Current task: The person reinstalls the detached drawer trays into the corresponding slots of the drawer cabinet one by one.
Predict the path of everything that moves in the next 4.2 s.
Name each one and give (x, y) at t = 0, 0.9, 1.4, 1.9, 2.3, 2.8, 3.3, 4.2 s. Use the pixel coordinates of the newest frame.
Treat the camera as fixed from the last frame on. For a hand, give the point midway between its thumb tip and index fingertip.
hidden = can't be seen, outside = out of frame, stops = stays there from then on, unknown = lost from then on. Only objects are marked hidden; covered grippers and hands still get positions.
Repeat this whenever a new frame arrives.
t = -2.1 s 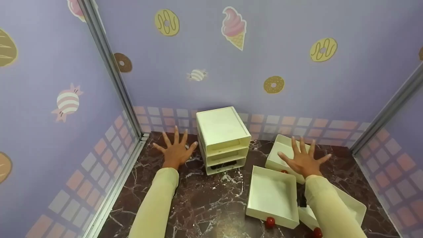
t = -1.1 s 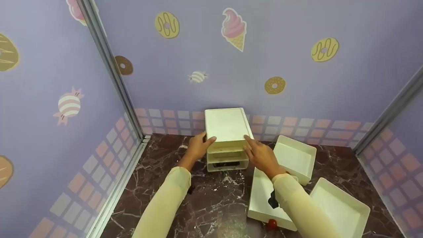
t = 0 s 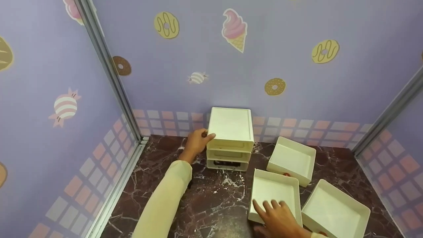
cream drawer tray with red knob: (276, 196) (269, 198) (249, 204) (239, 204) (232, 201) (227, 195) (226, 189) (226, 182)
right hand: (251, 210) (257, 225) (239, 230) (228, 229) (221, 226) (218, 215) (219, 214) (218, 197)

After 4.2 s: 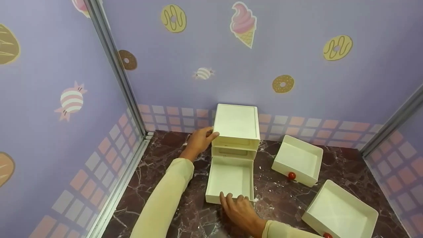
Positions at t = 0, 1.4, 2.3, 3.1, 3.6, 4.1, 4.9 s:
cream drawer tray with red knob: (231, 180) (231, 179) (232, 167) (232, 162) stops
right hand: (222, 195) (226, 213) (231, 182) (230, 171) (235, 174) (255, 172) (286, 167)

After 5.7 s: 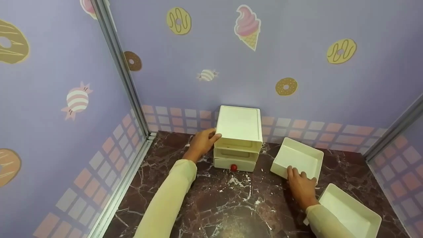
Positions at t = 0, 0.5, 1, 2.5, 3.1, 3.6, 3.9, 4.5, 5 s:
cream drawer tray with red knob: (297, 161) (293, 164) (286, 172) (240, 188) (233, 175) (233, 173) (234, 171) (235, 167) (236, 162)
right hand: (287, 170) (283, 175) (276, 184) (233, 210) (229, 193) (228, 188) (230, 185) (229, 173) (229, 166)

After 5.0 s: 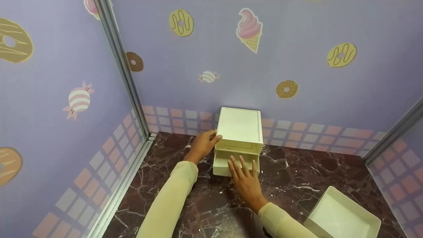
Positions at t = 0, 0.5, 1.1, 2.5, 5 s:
right hand: (230, 168) (228, 167) (220, 197) (228, 174) (309, 227)

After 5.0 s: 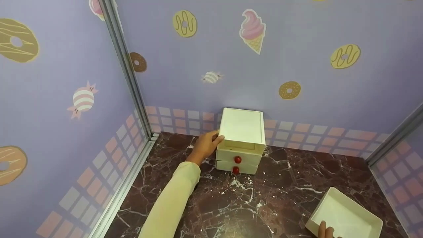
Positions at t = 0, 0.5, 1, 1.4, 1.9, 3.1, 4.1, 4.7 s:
cream drawer tray with red knob: (345, 218) (329, 214) (314, 210) (290, 203) (268, 197) (241, 177) (240, 167) (240, 162)

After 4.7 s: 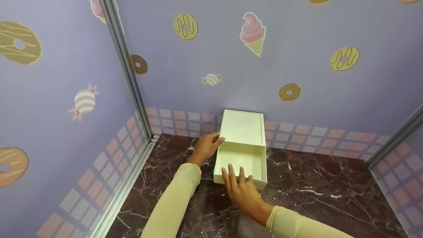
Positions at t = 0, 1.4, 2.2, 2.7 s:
cream drawer tray with red knob: (241, 164) (240, 165) (240, 158) (241, 152)
right hand: (225, 173) (237, 198) (237, 183) (238, 172)

